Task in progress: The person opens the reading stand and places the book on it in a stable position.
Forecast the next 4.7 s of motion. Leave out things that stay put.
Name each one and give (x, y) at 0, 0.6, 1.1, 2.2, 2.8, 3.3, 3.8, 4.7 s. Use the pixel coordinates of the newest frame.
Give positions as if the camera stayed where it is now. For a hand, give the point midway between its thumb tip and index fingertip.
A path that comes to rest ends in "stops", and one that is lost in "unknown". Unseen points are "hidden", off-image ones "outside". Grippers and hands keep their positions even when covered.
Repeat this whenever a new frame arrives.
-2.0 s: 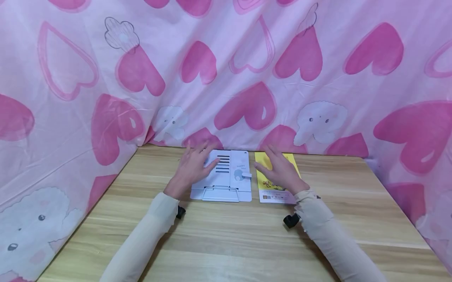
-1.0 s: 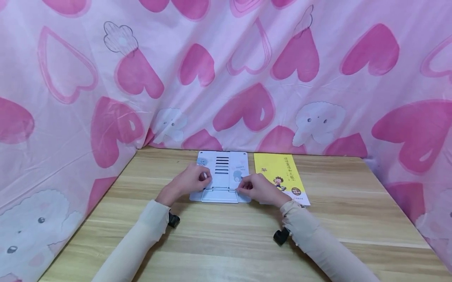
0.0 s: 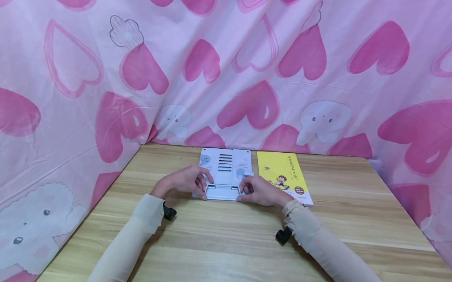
light blue folding reading stand: (225, 174) (225, 173) (224, 173) (226, 173) (226, 173) (227, 170) (227, 161) (221, 167)
left hand: (208, 193) (207, 196) (208, 196) (202, 164) (204, 164) (201, 162) (202, 151) (200, 147)
right hand: (240, 199) (239, 199) (239, 199) (253, 172) (254, 168) (254, 172) (253, 169) (239, 183)

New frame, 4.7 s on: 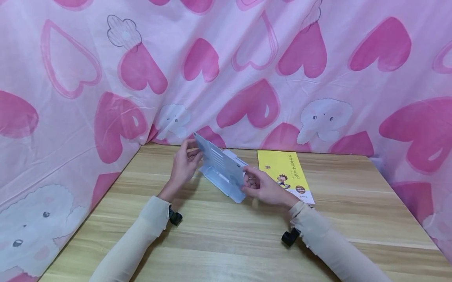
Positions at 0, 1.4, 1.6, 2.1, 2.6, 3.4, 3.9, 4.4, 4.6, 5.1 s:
light blue folding reading stand: (221, 167) (218, 172) (220, 171) (233, 171) (239, 173) (237, 168) (231, 163) (233, 160) stops
left hand: (200, 147) (212, 138) (217, 136) (243, 138) (255, 140) (227, 151) (213, 150) (208, 153) (206, 156) (207, 160)
right hand: (240, 183) (241, 188) (242, 187) (246, 186) (247, 184) (231, 194) (241, 188) (256, 178) (260, 173) (262, 167)

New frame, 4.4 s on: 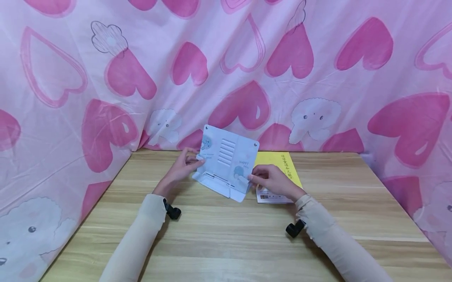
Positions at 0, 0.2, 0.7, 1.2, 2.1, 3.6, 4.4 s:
left hand: (200, 157) (199, 159) (200, 164) (200, 163) (201, 161) (260, 183) (268, 181)
right hand: (249, 180) (253, 174) (255, 169) (255, 167) (259, 162) (289, 172) (293, 174)

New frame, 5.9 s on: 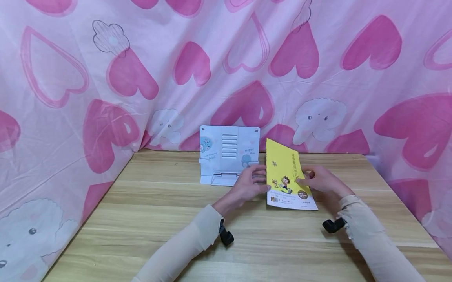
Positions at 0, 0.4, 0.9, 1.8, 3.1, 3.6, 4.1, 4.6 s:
yellow children's book: (287, 175) (286, 170) (280, 154) (255, 138) (230, 127) (232, 136) (230, 143) (231, 146)
left hand: (271, 178) (271, 178) (262, 166) (230, 148) (207, 141) (209, 147) (208, 152) (208, 153)
right hand: (298, 177) (297, 170) (299, 156) (280, 153) (256, 139) (257, 147) (255, 152) (255, 154)

